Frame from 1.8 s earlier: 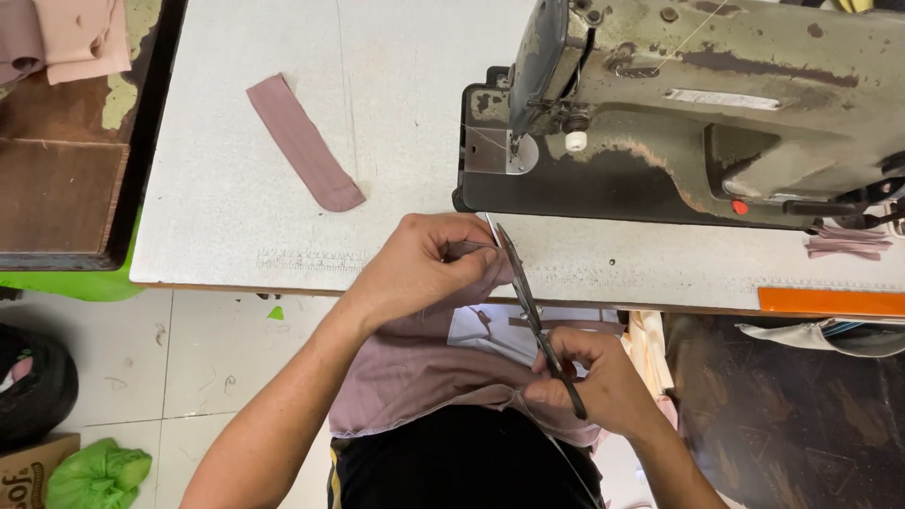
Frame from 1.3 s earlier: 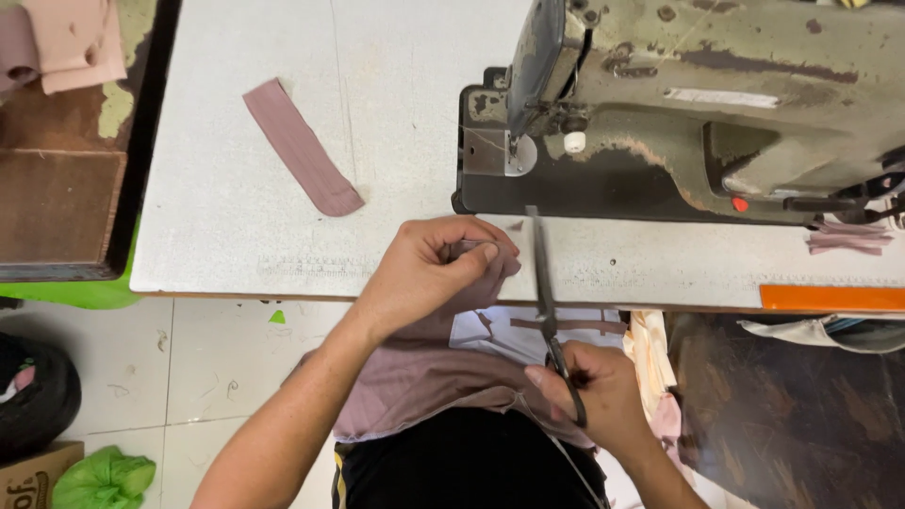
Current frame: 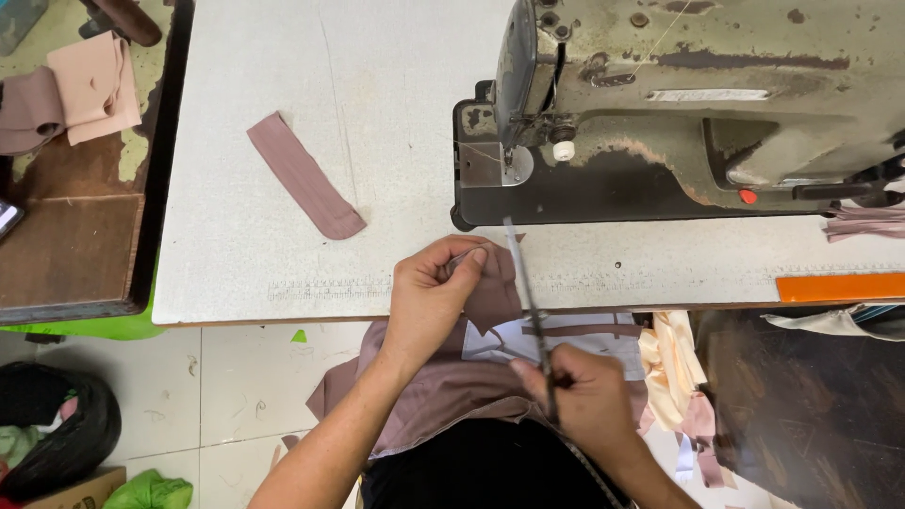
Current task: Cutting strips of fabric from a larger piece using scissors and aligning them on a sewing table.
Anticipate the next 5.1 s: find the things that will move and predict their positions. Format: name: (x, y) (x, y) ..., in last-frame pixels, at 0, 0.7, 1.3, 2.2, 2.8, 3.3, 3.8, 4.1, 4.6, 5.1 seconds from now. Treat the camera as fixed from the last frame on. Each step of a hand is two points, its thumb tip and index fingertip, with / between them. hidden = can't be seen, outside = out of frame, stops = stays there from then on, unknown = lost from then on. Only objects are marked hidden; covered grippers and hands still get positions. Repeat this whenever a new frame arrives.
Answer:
large metal scissors: (534, 322) (682, 197) stops
mauve fabric strip: (492, 290) (567, 274) (541, 258) (513, 219) (509, 218) (505, 216) (502, 215) (501, 215) (500, 212) (489, 236)
left hand: (479, 254)/(492, 255) (542, 223)/(548, 224) (446, 95)/(438, 97) (494, 186)/(487, 184) (503, 183)/(492, 183) (498, 175)/(493, 177) (491, 178)/(490, 179) (485, 177)/(485, 179) (484, 181)/(473, 189) (486, 197)/(505, 170)
right hand: (515, 372)/(550, 396) (561, 279)/(566, 226) (533, 250)/(531, 219) (534, 217)/(525, 211) (512, 195)/(508, 188) (512, 192)/(511, 191) (513, 194)/(507, 194) (515, 192)/(506, 190) (516, 199)/(501, 196) (498, 240)/(503, 205)

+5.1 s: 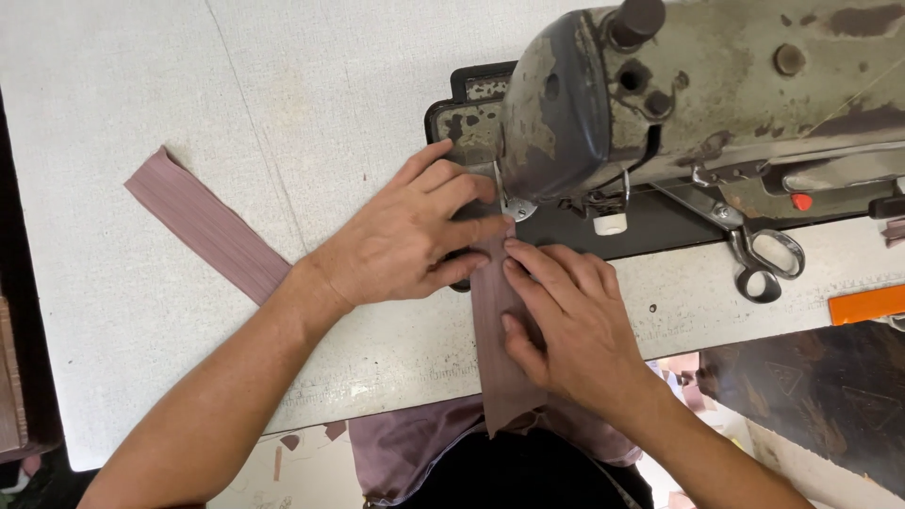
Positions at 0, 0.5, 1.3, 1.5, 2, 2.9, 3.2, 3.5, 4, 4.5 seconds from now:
mauve fabric strip: (498, 318) (503, 308) (505, 299) (507, 300) (526, 306) (519, 304) (515, 311) (512, 308) stops
left hand: (487, 267)/(510, 226) (492, 237)/(498, 210) (498, 162)/(478, 165) (496, 161)/(476, 162) (521, 254)/(520, 235) (522, 269)/(530, 248) (520, 294)/(526, 284) (507, 288)/(531, 277) (507, 285)/(501, 272) (509, 288)/(513, 266)
right hand: (509, 317)/(510, 269) (513, 290)/(510, 242) (518, 282)/(511, 235) (520, 283)/(512, 233) (775, 230)/(803, 197) (545, 345)/(556, 342) (547, 389)/(553, 369) (543, 311)/(546, 303) (538, 311)/(540, 307) (537, 320)/(528, 294)

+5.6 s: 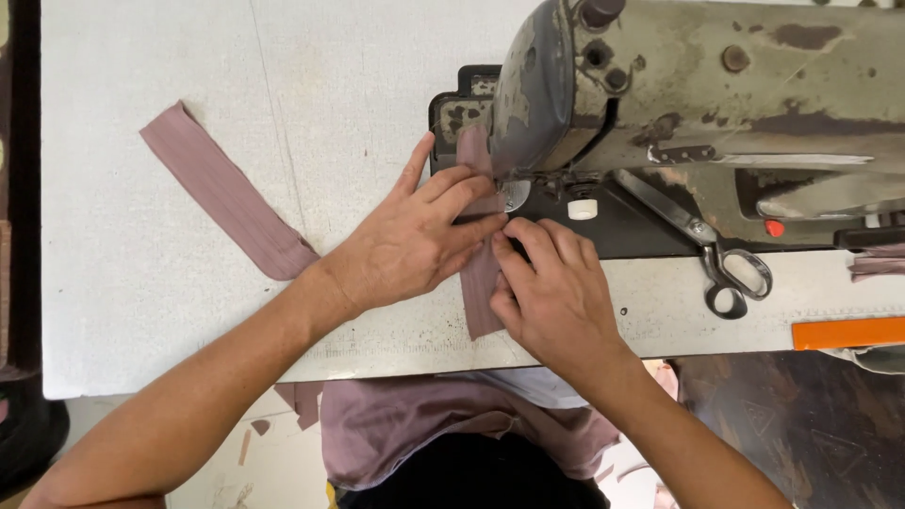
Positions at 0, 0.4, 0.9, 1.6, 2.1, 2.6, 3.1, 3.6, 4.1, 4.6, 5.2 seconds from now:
mauve fabric strip: (479, 230) (478, 231) (476, 231) (478, 226) (479, 196) (476, 174) (473, 174) (476, 174) (480, 153) (478, 111) (479, 76)
left hand: (479, 244)/(504, 220) (474, 246)/(499, 222) (470, 251)/(497, 224) (474, 258)/(493, 243) (471, 243)/(501, 212) (482, 235)/(501, 220) (476, 236)/(501, 215) (485, 267)/(505, 255) (469, 261)/(503, 247) (464, 217)/(503, 200) (479, 85)/(469, 42)
right hand: (505, 278)/(500, 238) (516, 272)/(513, 272) (502, 271)/(506, 279) (501, 308)/(494, 275) (501, 283)/(500, 249) (547, 252)/(538, 236) (513, 247)/(510, 253) (513, 285)/(508, 263) (516, 290)/(508, 258) (505, 254)/(504, 210) unknown

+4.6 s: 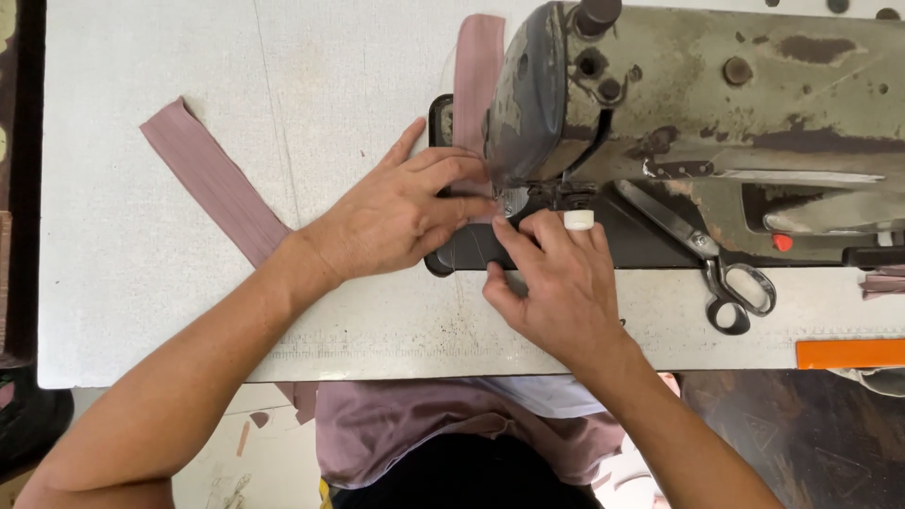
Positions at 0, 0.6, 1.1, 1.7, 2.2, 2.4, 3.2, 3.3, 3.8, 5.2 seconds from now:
large metal scissors: (701, 245) (701, 245) (701, 245) (688, 240) (494, 429) (470, 375) (470, 432) (480, 428) (498, 415) (416, 459)
mauve fabric strip: (474, 120) (478, 83) (447, 89) (355, 362) (315, 388) (319, 389) (429, 358) (440, 359) (440, 359) (431, 354)
left hand: (458, 226)/(497, 210) (478, 92)/(469, 48) (434, 6)/outside (302, 404)/(314, 421) (262, 430)/(275, 458) (264, 428)/(277, 458) (349, 371)/(358, 382) (332, 372)/(337, 386) (373, 392)/(331, 325) (318, 390)/(327, 398)

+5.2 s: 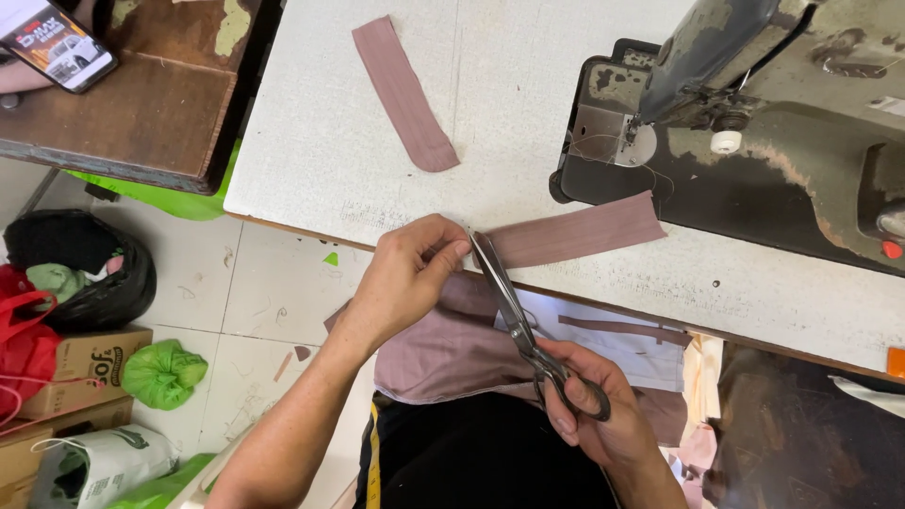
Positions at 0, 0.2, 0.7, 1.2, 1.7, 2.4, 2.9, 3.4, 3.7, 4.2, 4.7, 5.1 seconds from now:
large metal scissors: (522, 334) (528, 330) (692, 374) (640, 349) (792, 387) (722, 350) (636, 337) (633, 358) (605, 360) (572, 367) (567, 351) (566, 343)
mauve fabric strip: (568, 235) (562, 237) (541, 235) (537, 243) (548, 310) (798, 236) stops
mauve fabric strip: (403, 96) (403, 96) (403, 96) (403, 96) (403, 96) (403, 96) (549, 245) (511, 191) (509, 184) (516, 186) (521, 194) (525, 198)
left hand: (464, 245)/(465, 257) (459, 234)/(464, 245) (636, 252)/(633, 264) (633, 250)/(622, 258) (627, 315)/(617, 306) (460, 216)/(435, 144) (542, 222)/(541, 221) (522, 264)/(511, 243) (523, 256)/(512, 263) (523, 253)/(519, 255) (523, 262)/(519, 235) (525, 270)/(512, 230)
right hand: (570, 384)/(534, 343) (576, 390)/(546, 343) (746, 460)/(700, 387) (687, 412)/(646, 363) (820, 456)/(807, 397) (738, 410)/(724, 362) (652, 394)/(650, 336) (653, 414)/(648, 363) (635, 427)/(623, 371) (608, 428)/(588, 375) (584, 415)/(574, 361) (565, 399)/(581, 338)

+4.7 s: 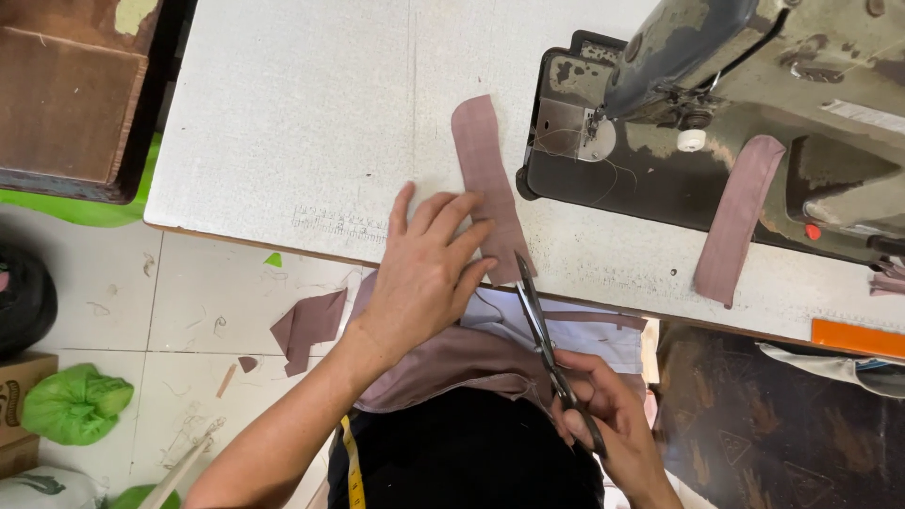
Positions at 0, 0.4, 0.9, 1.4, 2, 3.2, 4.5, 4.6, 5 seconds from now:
large metal scissors: (544, 346) (541, 337) (531, 308) (520, 274) (506, 242) (506, 290) (513, 314) stops
mauve fabric strip: (488, 188) (491, 191) (484, 183) (480, 182) (478, 182) (501, 235) (521, 249) stops
left hand: (499, 261)/(493, 233) (501, 268)/(485, 227) (499, 264)/(473, 213) (495, 260)/(466, 221) (494, 258)/(465, 216) (454, 186)/(464, 194) (492, 235)/(499, 224) (495, 234)/(503, 224) (503, 211)/(507, 215)
right hand: (568, 410)/(549, 354) (544, 394)/(554, 330) (537, 375)/(550, 313) (524, 338)/(535, 277) (513, 301)/(519, 245) (518, 359)/(522, 295) (490, 391)/(527, 322) (497, 389)/(529, 323) (502, 389)/(532, 327)

